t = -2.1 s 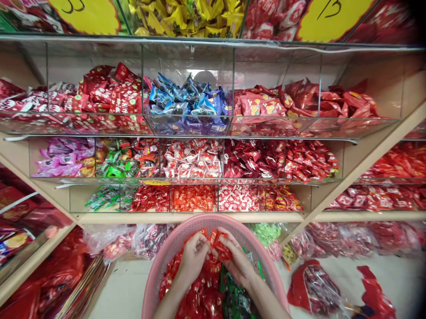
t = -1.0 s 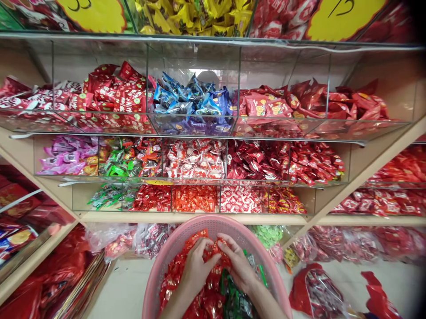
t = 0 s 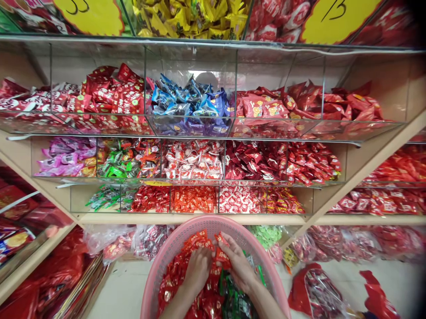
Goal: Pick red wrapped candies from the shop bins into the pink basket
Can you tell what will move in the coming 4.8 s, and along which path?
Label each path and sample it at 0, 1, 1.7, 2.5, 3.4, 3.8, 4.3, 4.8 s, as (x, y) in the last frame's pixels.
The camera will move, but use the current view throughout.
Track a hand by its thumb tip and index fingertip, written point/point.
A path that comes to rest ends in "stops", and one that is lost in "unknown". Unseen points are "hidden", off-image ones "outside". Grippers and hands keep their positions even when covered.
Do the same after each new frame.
pink plastic basket: (214, 284) (214, 284) (214, 284) (214, 284) (214, 284) (214, 284) (214, 284) (217, 273)
few red wrapped candies: (222, 251) (222, 259) (223, 261) (238, 249) (232, 267) hidden hidden hidden
left hand: (210, 259)/(216, 258) (197, 248)/(200, 242) (220, 268)/(226, 247) (210, 244)/(214, 234) (225, 267)/(236, 259) (210, 246)/(212, 240) (217, 242)/(219, 237) (183, 230)/(180, 223)
right hand: (221, 241)/(219, 231) (219, 245)/(215, 244) (223, 244)/(219, 242) (239, 230)/(234, 233) (232, 233)/(223, 234) (235, 233)/(232, 232) (240, 230)/(235, 231) (257, 229)/(258, 223)

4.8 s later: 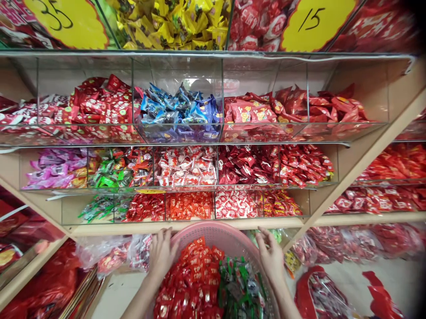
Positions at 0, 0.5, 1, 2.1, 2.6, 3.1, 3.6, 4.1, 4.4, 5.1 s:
pink plastic basket: (213, 285) (207, 290) (197, 278) (190, 265) (190, 265) (191, 266) (192, 267) (193, 267) (194, 266) (197, 282)
left hand: (179, 239)/(176, 231) (163, 251)/(160, 253) (168, 238)/(163, 242) (177, 236)/(171, 234) (177, 236)/(171, 234) (177, 236)/(171, 234) (177, 237)/(171, 234) (176, 236)/(170, 234) (176, 236)/(170, 235) (194, 236)/(194, 237)
right hand: (254, 235)/(256, 229) (245, 252)/(240, 245) (216, 231)/(216, 222) (185, 215)/(183, 197) (185, 221)/(182, 201) (187, 220)/(183, 203) (188, 217)/(186, 203) (189, 201)/(188, 195) unknown

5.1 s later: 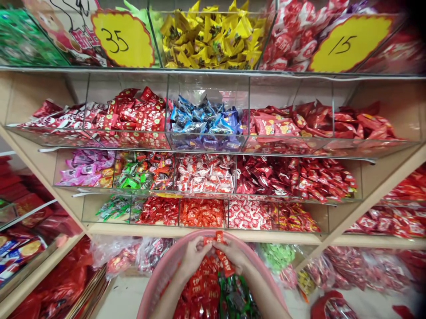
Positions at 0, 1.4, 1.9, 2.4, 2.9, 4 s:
small bunch of red-orange wrapped candies: (220, 253) (229, 259) (232, 256) (229, 250) (231, 242) (219, 251)
left hand: (209, 243)/(208, 244) (208, 238)/(208, 243) (215, 250)/(217, 258) (232, 259)/(229, 269) (216, 258)/(209, 269) (212, 256)/(214, 243)
right hand: (214, 242)/(213, 246) (220, 247)/(218, 250) (227, 234)/(223, 237) unknown

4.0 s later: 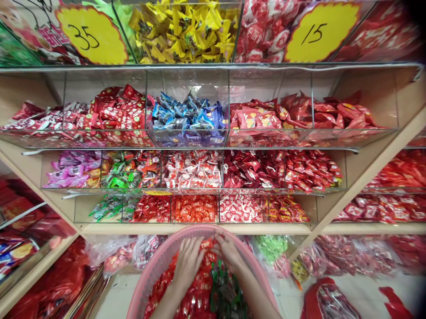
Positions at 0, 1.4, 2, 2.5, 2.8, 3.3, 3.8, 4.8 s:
pink plastic basket: (202, 287) (202, 287) (202, 287) (199, 276) (197, 270) (195, 270) (195, 271) (201, 282)
left hand: (202, 250)/(204, 238) (200, 250)/(203, 237) (200, 264)/(204, 247) (179, 232)/(174, 239) stops
right hand: (215, 234)/(216, 233) (214, 235)/(213, 228) (216, 234)/(214, 231) (203, 223)/(202, 220) (198, 210)/(192, 201) (199, 209)/(194, 205) (198, 208)/(195, 203) (196, 253)/(196, 254)

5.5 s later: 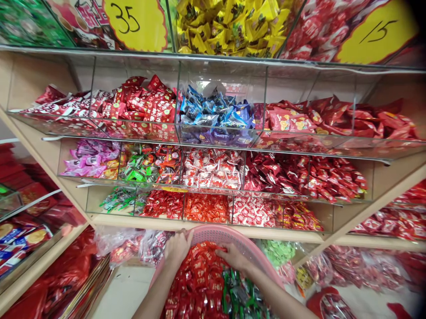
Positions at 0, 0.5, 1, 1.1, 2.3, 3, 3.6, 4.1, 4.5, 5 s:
pink plastic basket: (216, 284) (216, 282) (215, 279) (215, 278) (212, 259) (209, 252) (212, 256) (213, 265) (215, 272) (215, 273)
handful of red wrapped candies: hidden hidden hidden hidden hidden hidden (217, 206) (214, 216) (218, 237) (211, 242)
right hand: (215, 250)/(218, 256) (211, 250)/(215, 252) (214, 246)/(221, 249) (215, 243)/(222, 247) (215, 213)/(216, 195) (218, 205)/(212, 199) (216, 197)/(215, 194) (210, 209)/(211, 209) (212, 233)/(215, 237) (208, 232)/(211, 236)

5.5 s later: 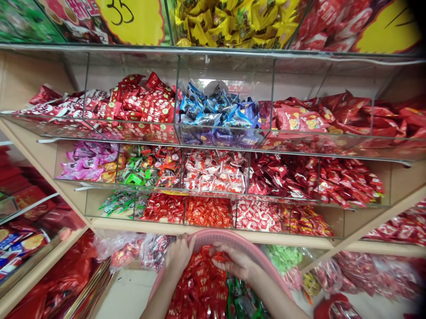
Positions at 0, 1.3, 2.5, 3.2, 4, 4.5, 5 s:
right hand: (217, 249)/(216, 245) (207, 256)/(210, 261) (210, 241)/(209, 243) (205, 238)/(206, 243) (187, 223)/(196, 205) (190, 216)/(194, 209) (205, 205)/(206, 202)

